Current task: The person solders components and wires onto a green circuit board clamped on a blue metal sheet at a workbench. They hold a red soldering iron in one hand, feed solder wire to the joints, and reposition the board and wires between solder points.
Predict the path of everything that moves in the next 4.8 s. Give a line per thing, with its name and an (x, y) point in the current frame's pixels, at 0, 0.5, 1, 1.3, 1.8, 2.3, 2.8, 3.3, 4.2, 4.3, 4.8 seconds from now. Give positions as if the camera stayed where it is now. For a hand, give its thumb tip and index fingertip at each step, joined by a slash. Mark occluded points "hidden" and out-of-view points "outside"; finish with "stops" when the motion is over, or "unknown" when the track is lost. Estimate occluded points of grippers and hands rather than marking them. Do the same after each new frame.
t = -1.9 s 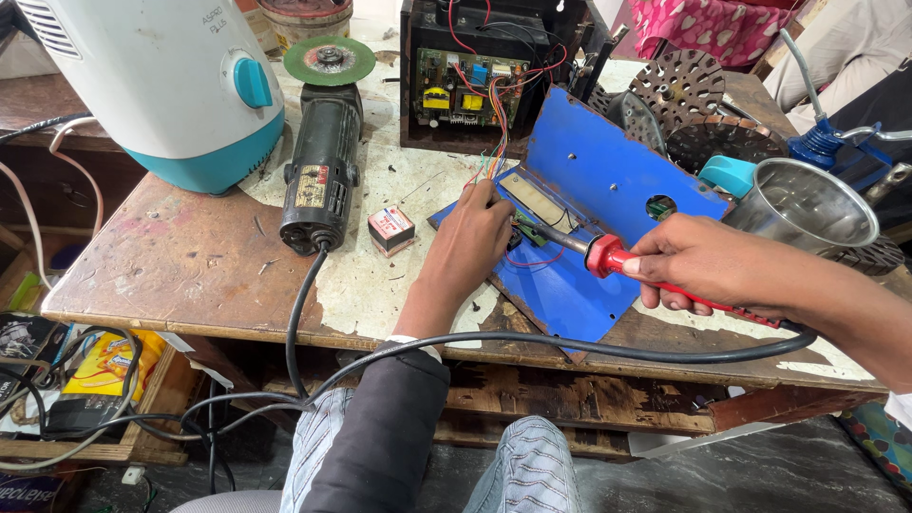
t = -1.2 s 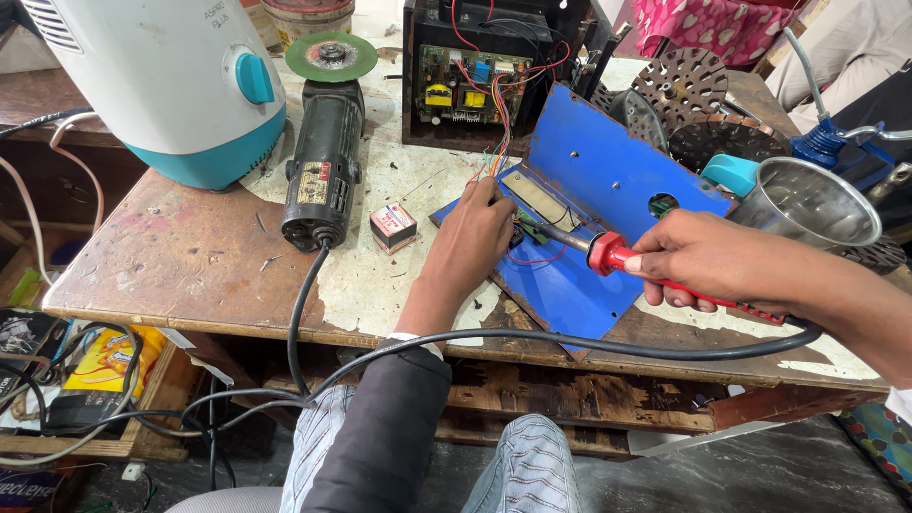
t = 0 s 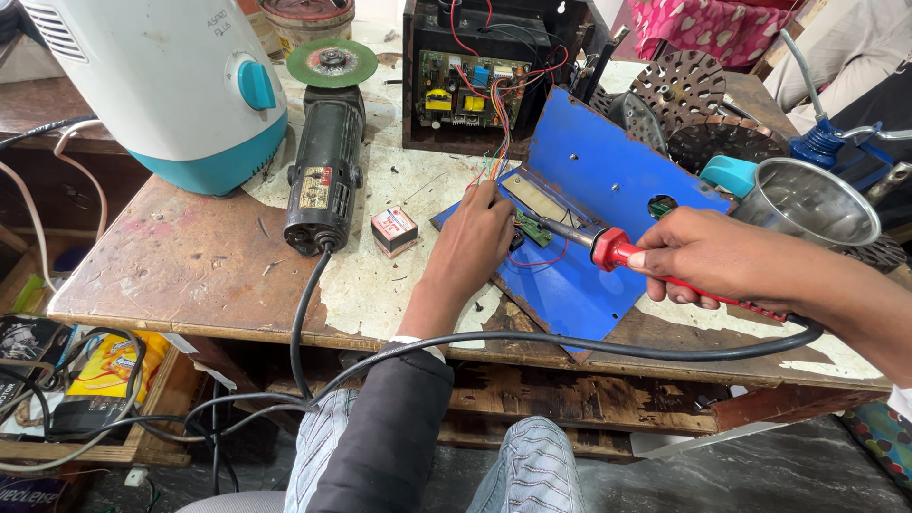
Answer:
red soldering iron: (614, 249) (619, 203) (609, 243) (614, 259) (611, 258) (610, 257) (611, 256) (612, 255) (618, 246) stops
right hand: (620, 259)/(656, 297) (627, 216)/(644, 255) (619, 251)/(645, 285) (620, 267)/(650, 301) (622, 270)/(654, 305) (616, 266)/(657, 305) (621, 264)/(659, 302) (616, 264)/(658, 302) (623, 250)/(662, 289) stops

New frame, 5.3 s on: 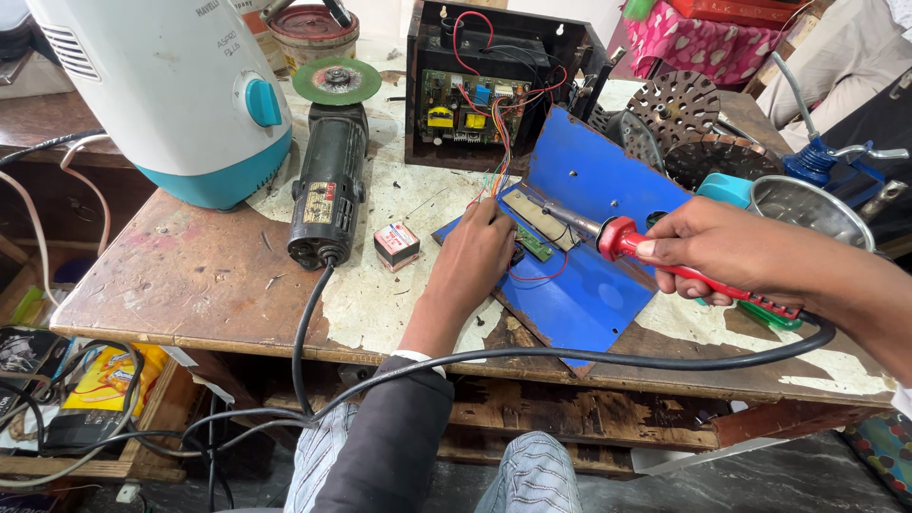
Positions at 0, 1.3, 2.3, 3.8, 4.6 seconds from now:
red soldering iron: (620, 239) (542, 156) (547, 203) stops
right hand: (630, 247)/(667, 288) (554, 156)/(581, 180) (559, 203)/(582, 225) stops

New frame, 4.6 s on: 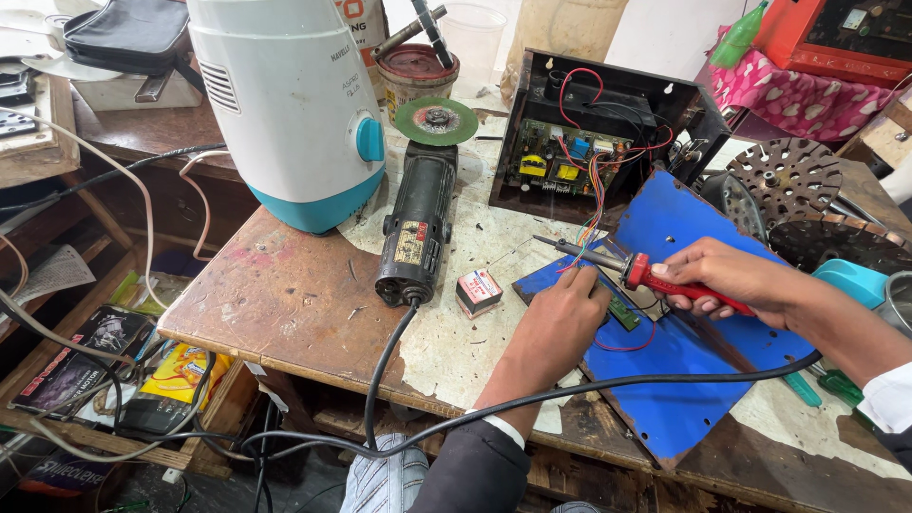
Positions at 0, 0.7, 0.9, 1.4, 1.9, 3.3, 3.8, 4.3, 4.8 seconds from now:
red soldering iron: (640, 271) (639, 274) (641, 274) (639, 273) (643, 264) (754, 358) (730, 355) stops
right hand: (650, 269)/(676, 298) (649, 271)/(677, 300) (650, 272)/(676, 303) (649, 273)/(672, 302) (656, 262)/(677, 292) (769, 371)/(801, 399) (736, 366)/(765, 381) (736, 365)/(768, 389) (734, 365)/(769, 391)

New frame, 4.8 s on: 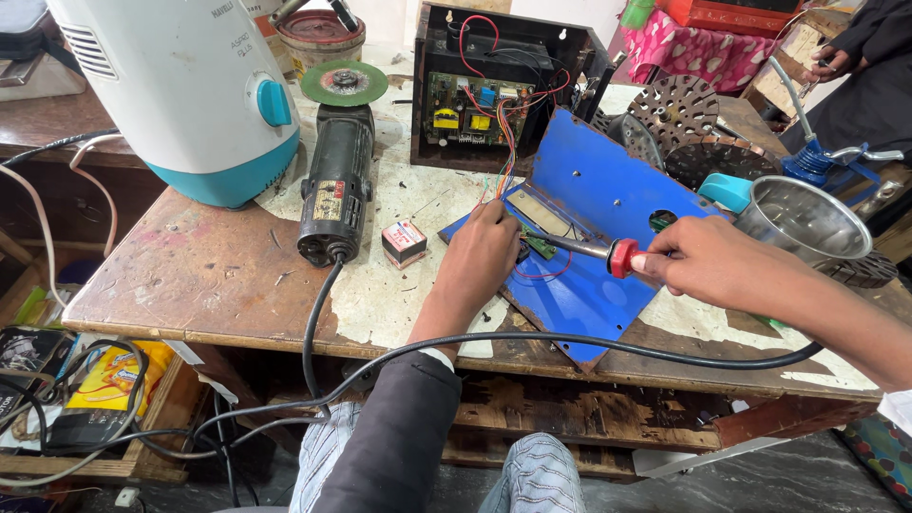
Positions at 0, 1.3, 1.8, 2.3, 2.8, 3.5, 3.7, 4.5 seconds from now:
red soldering iron: (624, 258) (622, 257) (621, 248) (630, 232) (634, 177) (556, 85) (554, 88) (543, 102)
bundle of thin colored wires: (507, 174) (507, 176) (508, 176) (505, 174) (505, 175) (513, 164) (514, 161) (515, 157)
left hand: (516, 234)/(511, 236) (517, 238)/(512, 237) (517, 236)/(513, 236) (518, 232)/(512, 236) (517, 234)/(511, 235) (523, 228)/(522, 219) (525, 226)/(523, 216) (525, 216)/(519, 214)
right hand: (630, 263)/(661, 282) (629, 261)/(664, 284) (627, 252)/(658, 268) (636, 238)/(672, 256) (641, 190)/(658, 224) (570, 94)/(548, 114) (567, 99)/(543, 119) (559, 109)/(536, 129)

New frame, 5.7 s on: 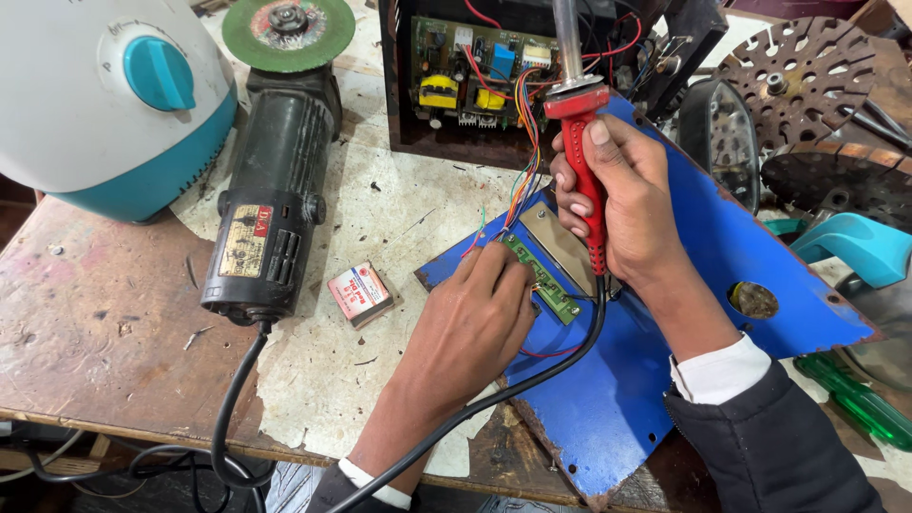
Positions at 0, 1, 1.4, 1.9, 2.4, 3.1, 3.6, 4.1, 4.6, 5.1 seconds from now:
red soldering iron: (577, 105) (585, 103) (582, 104) (591, 128) (576, 151) (566, 172) (563, 168) (597, 154) (633, 134) (638, 132)
bundle of thin colored wires: (523, 194) (530, 191) (529, 193) (529, 198) (530, 211) (523, 217) (527, 207) (530, 207) (536, 208) (536, 211)
left hand: (527, 295)/(521, 281) (539, 298)/(529, 287) (504, 258)/(486, 241) (494, 255)/(486, 237) (479, 242)/(476, 237) (486, 250)/(480, 239) (505, 259)/(491, 248) (533, 286)/(526, 276) (523, 280)/(523, 266) (515, 275)/(513, 257)
right hand: (599, 119)/(560, 145) (604, 120)/(567, 147) (603, 121)/(567, 148) (609, 148)/(578, 170) (532, 227)/(537, 207) (510, 247)/(536, 174) (516, 230)/(534, 206) (558, 183)/(561, 192) (597, 158)/(599, 164) (599, 158)/(605, 167)

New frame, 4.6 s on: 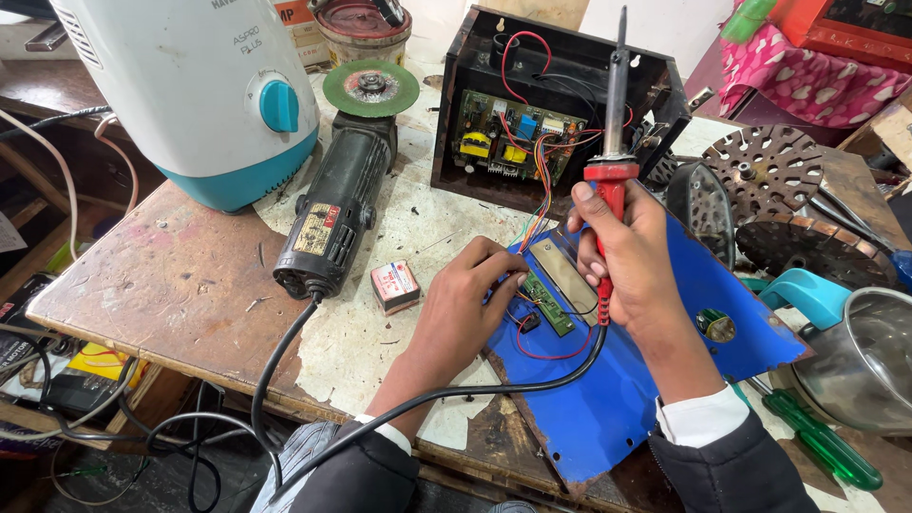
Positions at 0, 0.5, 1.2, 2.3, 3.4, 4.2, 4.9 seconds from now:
red soldering iron: (611, 174) (615, 173) (621, 170) (623, 170) (641, 166) stops
left hand: (521, 281)/(522, 270) (515, 275)/(515, 261) (493, 322)/(505, 306) (496, 288)/(507, 281) (507, 279)/(505, 272) stops
right hand: (583, 188)/(587, 197) (585, 188)/(591, 199) (590, 186)/(595, 200) (593, 184)/(600, 199) (609, 180)/(614, 189) stops

